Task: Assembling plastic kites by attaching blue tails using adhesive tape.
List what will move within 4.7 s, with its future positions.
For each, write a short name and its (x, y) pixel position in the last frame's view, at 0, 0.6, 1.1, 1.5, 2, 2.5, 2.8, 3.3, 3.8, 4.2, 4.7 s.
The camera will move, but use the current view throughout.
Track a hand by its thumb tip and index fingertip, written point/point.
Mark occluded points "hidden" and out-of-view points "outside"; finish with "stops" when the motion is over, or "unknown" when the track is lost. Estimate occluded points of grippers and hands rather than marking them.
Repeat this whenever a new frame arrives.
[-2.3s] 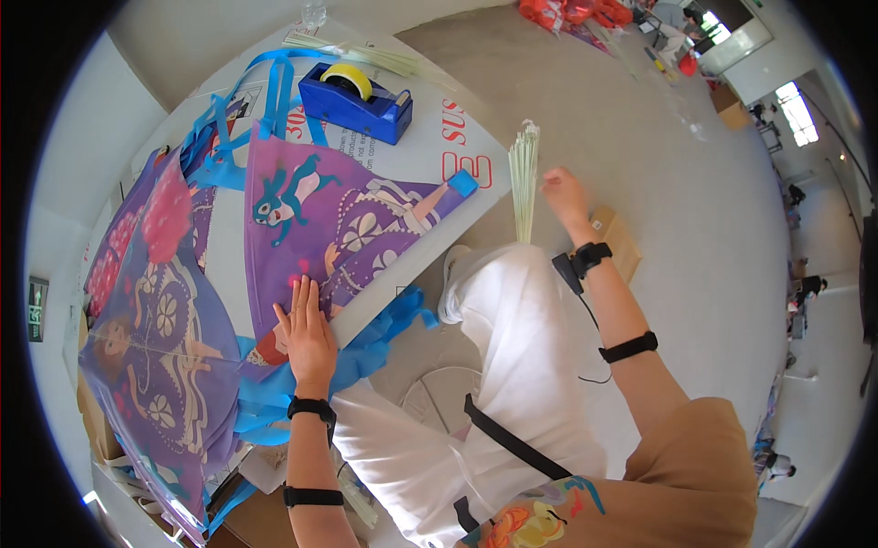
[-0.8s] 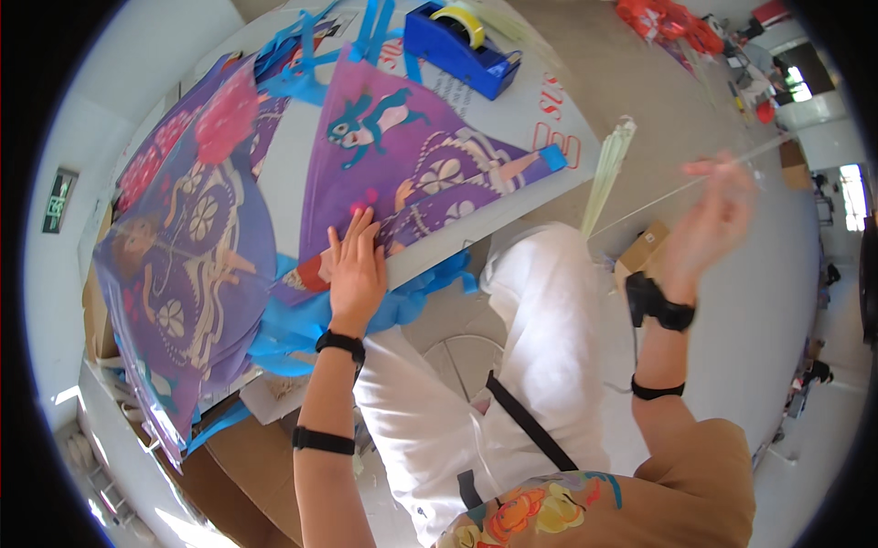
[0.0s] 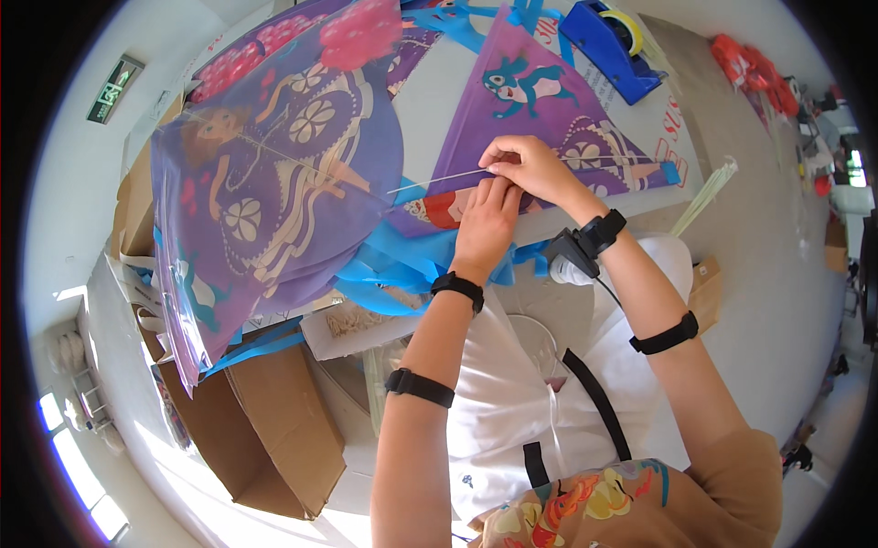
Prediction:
thin white kite rod: (508, 166) (539, 175) (539, 175) (540, 189) (545, 190) stops
left hand: (511, 206)/(517, 190) (503, 206)/(514, 188) (504, 203)/(514, 187) (507, 209)/(516, 193) (492, 209)/(509, 196) (491, 209)/(509, 195) (491, 211)/(509, 197) (499, 213)/(515, 200) stops
right hand: (491, 168)/(483, 168) (556, 161)/(538, 160) (575, 171)/(577, 169) (570, 183)/(572, 182) (562, 189)/(559, 189) (564, 182)/(559, 179) (559, 191)/(553, 187) (651, 58)/(654, 64) (641, 59)/(639, 64) (650, 64)/(652, 71) (652, 89)/(646, 94)

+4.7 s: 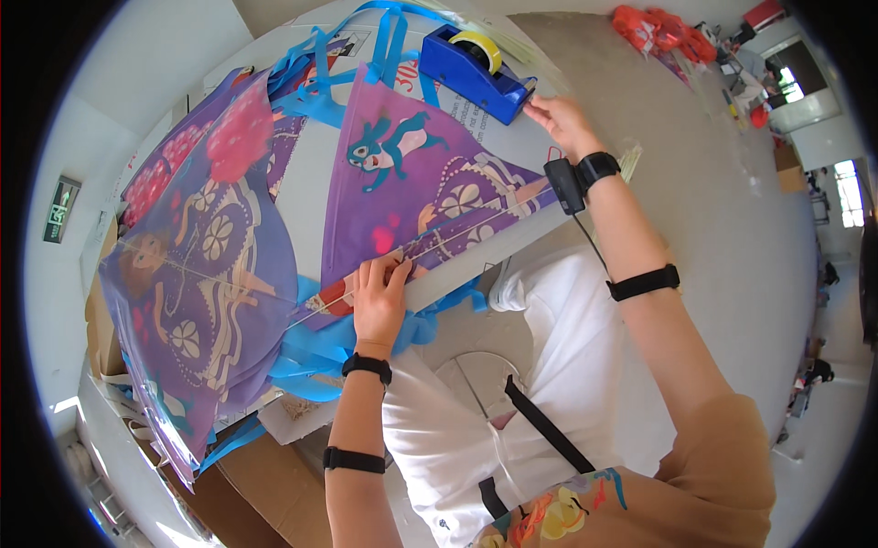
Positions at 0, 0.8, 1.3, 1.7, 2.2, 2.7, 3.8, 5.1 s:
folded purple printed kite: (414, 192) (414, 192) (414, 192) (414, 192) (414, 192) (414, 192) (424, 210) (444, 215)
left hand: (397, 280)/(408, 265) (406, 273)/(413, 259) (408, 271)/(413, 258) (406, 272)/(419, 242) (403, 274)/(417, 243) (411, 278)/(423, 251) (406, 279)/(408, 255) (393, 277)/(401, 240)
right hand: (533, 95)/(530, 102) (433, 244)/(443, 232) (443, 247)/(449, 239) (442, 241)/(440, 246) (453, 279)/(447, 270) (407, 197)/(386, 193) (411, 206)/(405, 203) (495, 180)/(529, 128)

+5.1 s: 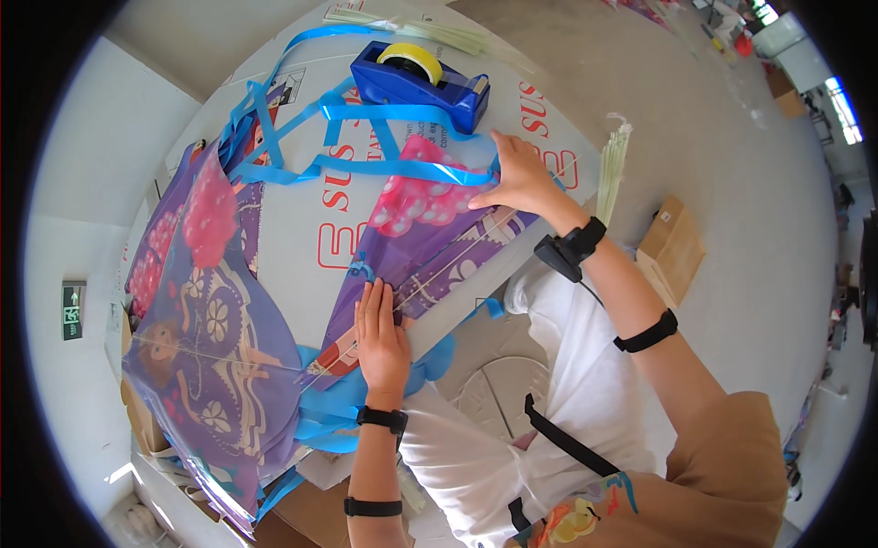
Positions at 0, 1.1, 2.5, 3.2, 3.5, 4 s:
thin white kite rod: (439, 271) (454, 260) (448, 267) stops
blue ribbon kite tail: (391, 167) (587, 89) (526, 135) (569, 99) (555, 114) (557, 139)
right hand: (474, 195)/(499, 126) (630, 31)/(646, 31) (553, 119)/(550, 116) (620, 44)/(620, 42) (590, 64)/(575, 33) (625, 67)/(623, 53)

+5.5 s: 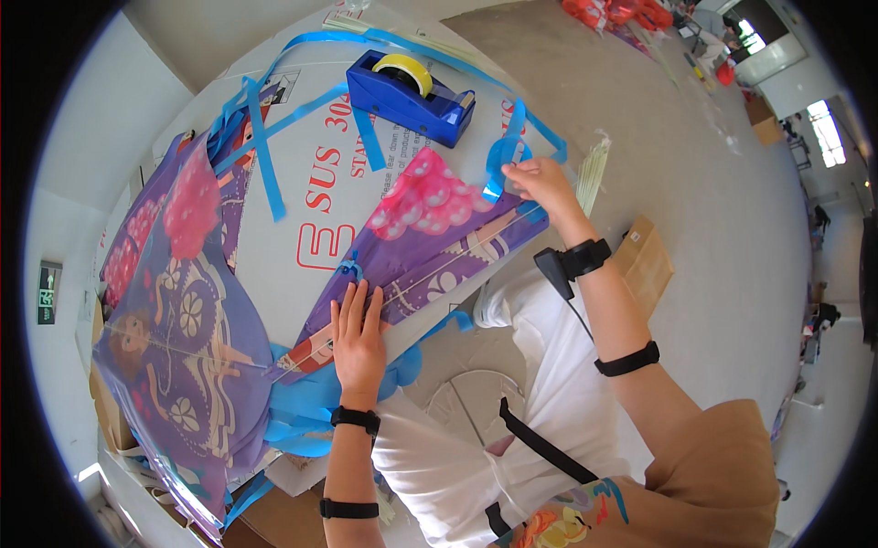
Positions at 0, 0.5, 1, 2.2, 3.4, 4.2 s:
thin white kite rod: (432, 274) (431, 283) (422, 288) (432, 275) (438, 267) (444, 268)
blue ribbon kite tail: (508, 151) (508, 154) (496, 152) (498, 169) (535, 128) (510, 143)
right hand: (500, 167)/(512, 171) (482, 179)/(496, 180) (496, 164)/(502, 162) (479, 146)/(487, 168) (549, 61)/(557, 72) (496, 182)/(509, 192)

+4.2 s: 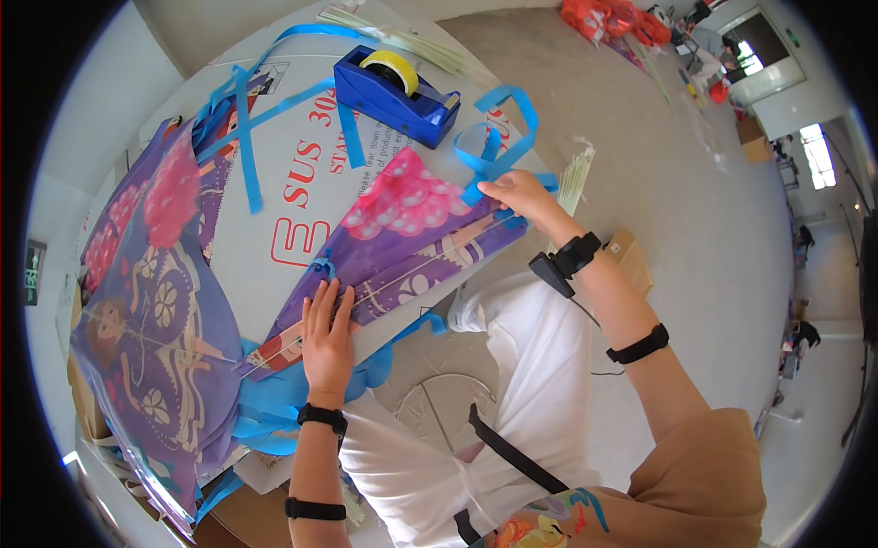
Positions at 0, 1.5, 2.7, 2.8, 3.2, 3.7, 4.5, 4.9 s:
folded purple printed kite: (398, 253) (367, 270) (393, 261) (394, 262) (368, 276) (383, 279) (380, 275) (380, 283)
thin white kite rod: (412, 270) (342, 316) stops
blue ribbon kite tail: (494, 148) (389, 119) (354, 271) (355, 272) (341, 284) (337, 288) (345, 273) (328, 295)
left hand: (341, 320)/(349, 289) (350, 313)/(330, 277) (276, 309)/(280, 278) (273, 309)/(279, 277) (275, 296)/(290, 269) stops
right hand: (477, 186)/(490, 196) (318, 191)/(345, 143) (248, 372)/(215, 340) (253, 377)/(215, 344) (346, 259)/(318, 237) (327, 263)/(326, 258) (361, 224)/(354, 227) (339, 288)/(332, 283)

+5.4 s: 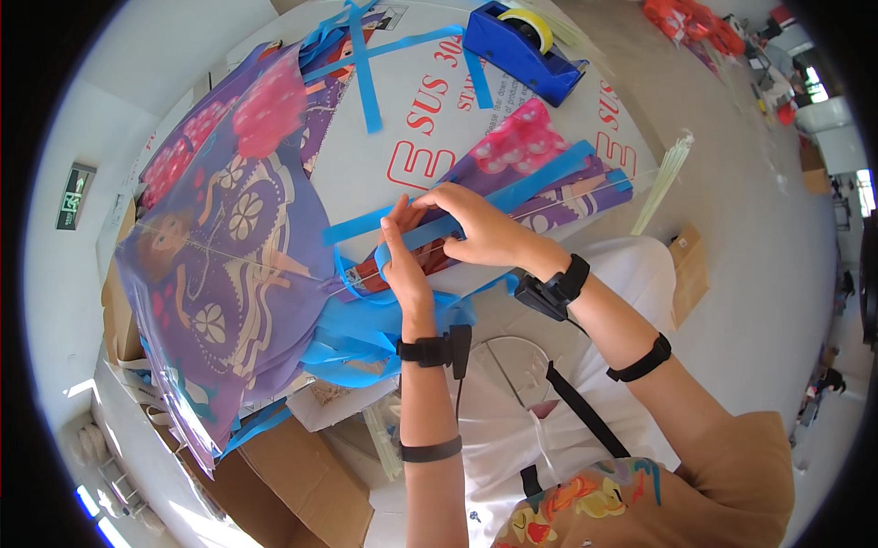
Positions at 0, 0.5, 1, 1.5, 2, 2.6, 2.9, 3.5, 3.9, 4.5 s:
blue ribbon kite tail: (432, 230) (433, 227) (408, 227) (397, 239) (396, 240) (399, 241) (405, 232) (473, 204) (481, 195) (471, 202)
left hand: (379, 217)/(404, 197) (385, 216)/(411, 199) (390, 220)/(407, 205) (378, 221)/(394, 192) (376, 222)/(400, 192) (379, 226)/(392, 191) (398, 223)/(393, 195) (440, 252)/(428, 234) (404, 218)/(399, 203) (424, 229)/(400, 200)
right hand: (448, 233)/(421, 208) (442, 204)/(443, 179) (421, 227)/(406, 216) (425, 245)/(400, 219) (432, 262)/(429, 247) (418, 246)/(407, 232) (412, 223)/(402, 208) (364, 261)/(364, 252) (508, 152)/(496, 161) (519, 193)/(515, 175)

